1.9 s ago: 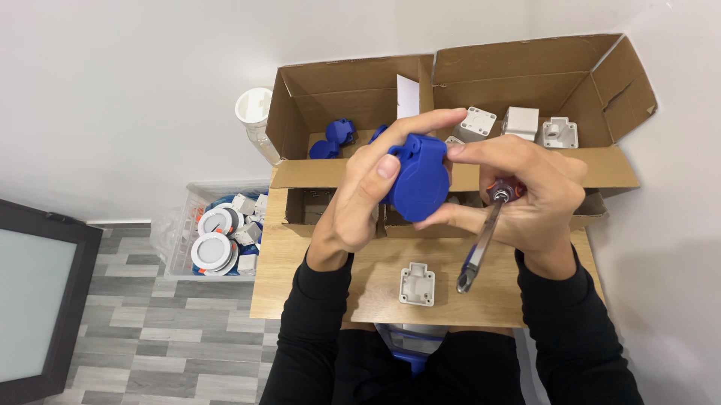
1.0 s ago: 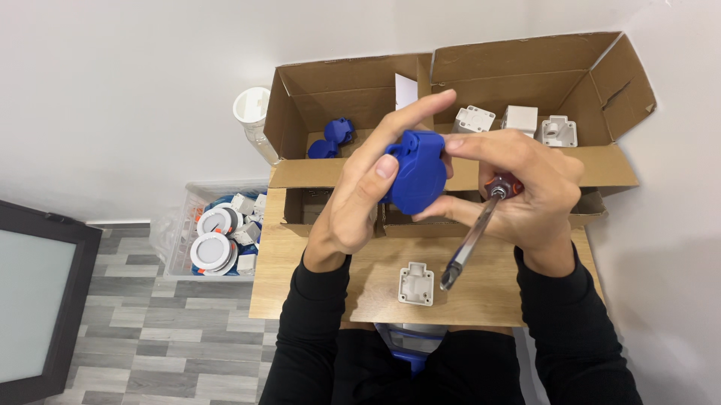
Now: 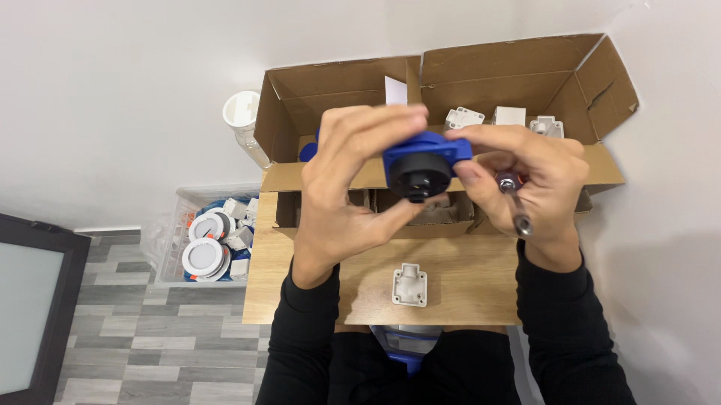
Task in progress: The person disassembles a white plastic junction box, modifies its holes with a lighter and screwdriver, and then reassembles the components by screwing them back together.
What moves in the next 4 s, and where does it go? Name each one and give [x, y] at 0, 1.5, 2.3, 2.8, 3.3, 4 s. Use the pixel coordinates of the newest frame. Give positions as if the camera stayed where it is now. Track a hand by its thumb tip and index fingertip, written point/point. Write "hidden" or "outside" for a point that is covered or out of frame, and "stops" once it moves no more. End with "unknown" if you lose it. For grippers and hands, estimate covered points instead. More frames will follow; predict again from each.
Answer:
orange-handled screwdriver: [510, 191] [534, 196] [527, 202] [524, 199] [520, 196] hidden
left hand: [448, 193]/[419, 121] [431, 202]/[419, 142] [429, 199]/[424, 143] [422, 190]/[420, 158] [416, 179]/[406, 133] [430, 191]/[413, 133]
right hand: [458, 164]/[460, 133] [484, 184]/[472, 129] [459, 179]/[469, 143] [465, 177]/[472, 127] [456, 177]/[471, 128] [459, 174]/[462, 129]

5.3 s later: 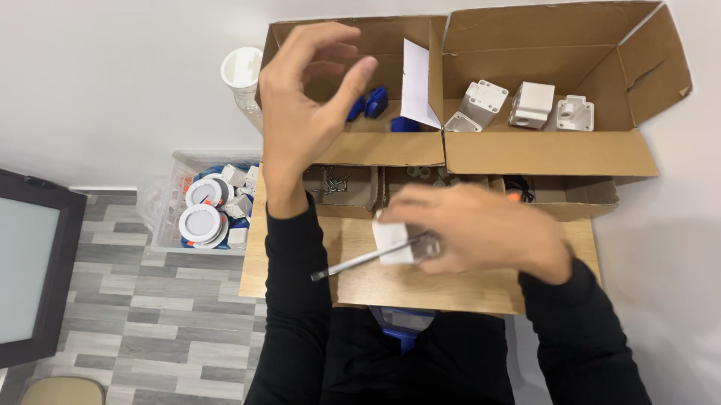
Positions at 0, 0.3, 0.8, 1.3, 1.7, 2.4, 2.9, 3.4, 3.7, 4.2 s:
orange-handled screwdriver: [415, 240] [497, 192] [503, 216] [520, 221] [516, 226] [523, 229] [525, 234] [524, 231] [519, 227] [527, 225]
white open junction box base: [397, 240] [450, 158] [469, 163] [455, 165] [451, 170] [455, 177] [457, 182] [459, 180] [451, 172] [441, 156]
left hand: [369, 60]/[360, 37] [454, 163]/[466, 84] [456, 186]/[489, 97] [423, 183]/[473, 95] [415, 184]/[475, 99] [420, 198]/[475, 105] [412, 199]/[481, 103] [422, 188]/[480, 100] [427, 206]/[464, 92] [452, 222]/[444, 78]
right hand: [419, 267]/[380, 224] [439, 192]/[453, 126] [429, 195]/[489, 123] [453, 192]/[496, 133] [451, 198]/[493, 141] [461, 205]/[496, 147] [467, 194]/[497, 152] [460, 214]/[497, 148] [454, 205]/[494, 150] [442, 197]/[509, 148]

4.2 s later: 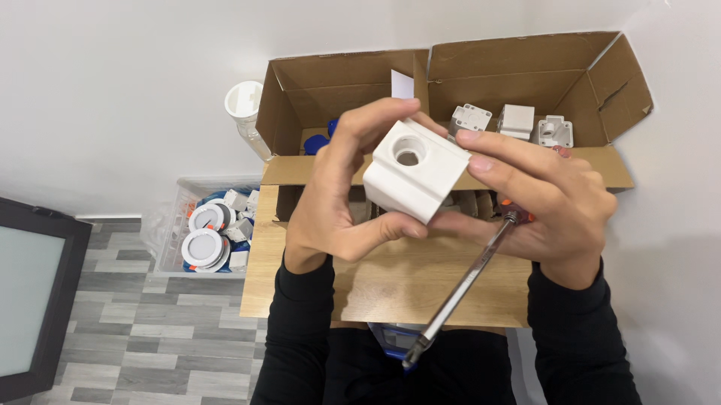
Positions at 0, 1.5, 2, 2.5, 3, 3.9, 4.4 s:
orange-handled screwdriver: [501, 232] [510, 240] [512, 241] [513, 244] [518, 246] [524, 248] [524, 247]
white open junction box base: [416, 171] [433, 177] [433, 177] [434, 179] [437, 179] stops
left hand: [427, 228]/[412, 105] [437, 180]/[399, 184] [431, 179]/[397, 190] [438, 182]/[399, 192] [451, 188]/[404, 189] [455, 202]/[405, 197] [455, 206]/[409, 196]
right hand: [425, 210]/[479, 163] [465, 212]/[478, 179] [468, 211]/[478, 183] [471, 209]/[478, 187] [479, 206]/[482, 187] [478, 212]/[484, 197] [476, 211]/[482, 199]

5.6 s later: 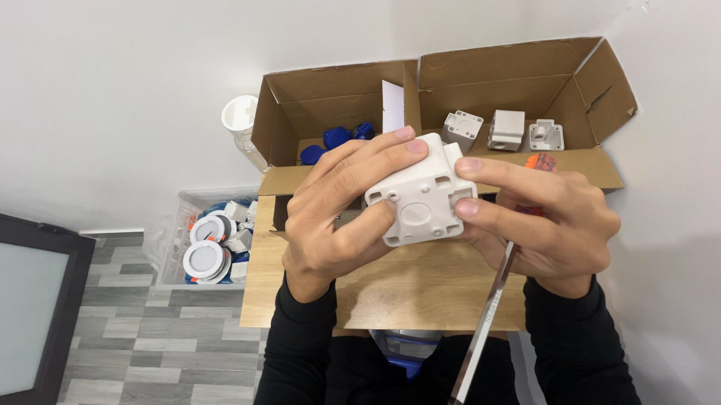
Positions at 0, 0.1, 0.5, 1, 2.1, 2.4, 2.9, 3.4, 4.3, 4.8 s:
orange-handled screwdriver: [509, 253] [508, 253] [503, 254] [501, 248] [490, 175] [471, 132] [476, 117] [463, 115] [505, 170] [425, 295]
white open junction box base: [421, 192] [421, 193] [420, 190] [419, 187] [440, 124] [435, 112] [450, 104] [443, 109] [442, 137] [442, 137]
left hand: [435, 213]/[386, 211] [434, 214]/[386, 211] [442, 211]/[386, 203] [429, 203]/[393, 199] [462, 151]/[459, 133] [438, 123]/[453, 99] [416, 113]/[411, 81] [295, 88]/[281, 84] [208, 194]/[184, 211] [145, 249]/[156, 245]
right hand: [461, 216]/[464, 208] [461, 216]/[464, 207] [469, 195]/[455, 209] [464, 197]/[458, 203] [442, 179]/[465, 97] [440, 127]/[445, 80] [454, 128]/[461, 90] [453, 129]/[459, 93] [501, 171]/[508, 172] [428, 294]/[430, 288]

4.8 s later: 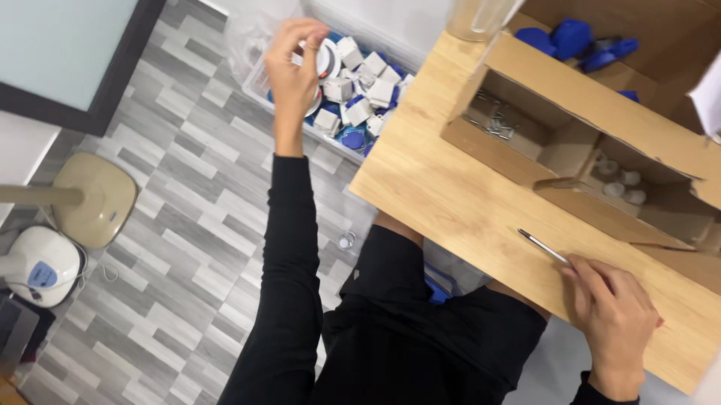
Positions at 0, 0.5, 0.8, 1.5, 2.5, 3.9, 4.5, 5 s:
orange-handled screwdriver: [572, 266] [578, 257] [585, 255] [598, 257] [619, 263] stops
white junction box with blue cover: [327, 120] [326, 104] [328, 100] [336, 115] [525, 263] stops
left hand: [319, 29]/[328, 32] [333, 114]/[321, 91] [329, 110]/[328, 101] [358, 130]/[335, 93] [566, 280]/[590, 275] [581, 298]/[597, 286] [579, 298]/[602, 289] [575, 288]/[587, 282]
right hand: [566, 263]/[574, 260] [567, 245]/[568, 245] [576, 240]/[571, 242] [569, 249]/[596, 246] [535, 280]/[577, 251] stops

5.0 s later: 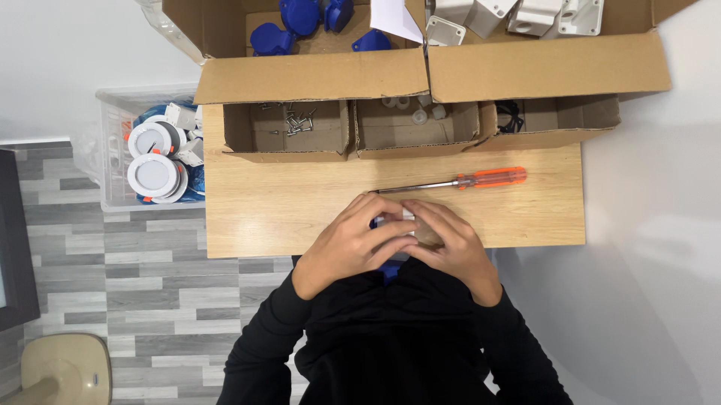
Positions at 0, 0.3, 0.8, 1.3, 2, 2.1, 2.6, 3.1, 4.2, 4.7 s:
orange-handled screwdriver: [455, 182] [455, 182] [455, 182] [455, 182] [455, 182] [455, 182] [455, 182] [455, 182] [456, 182] [493, 204]
white junction box with blue cover: [393, 226] [392, 227] [390, 226] [390, 227] [390, 226] [390, 226] [391, 226] [391, 225] [375, 224] [365, 215]
small white threaded plug: hidden hidden [340, 204] [355, 190] [351, 173] [354, 166] [367, 153] [394, 123] hidden hidden
left hand: [412, 239]/[416, 228] [401, 230]/[390, 231] [316, 192]/[361, 197] [366, 203]/[346, 182] [345, 176]/[348, 158] [341, 171]/[353, 150] [370, 165]/[366, 142] [392, 137]/[387, 137] [364, 255]/[394, 218] [386, 236]/[369, 203]
right hand: [397, 244]/[407, 204] [394, 246]/[404, 202] [395, 246]/[405, 204] [396, 247]/[406, 204] [397, 245]/[406, 202] [396, 245]/[405, 202] [396, 247]/[406, 202] [396, 246]/[406, 203] [480, 193]/[490, 169] [537, 213]/[544, 203]

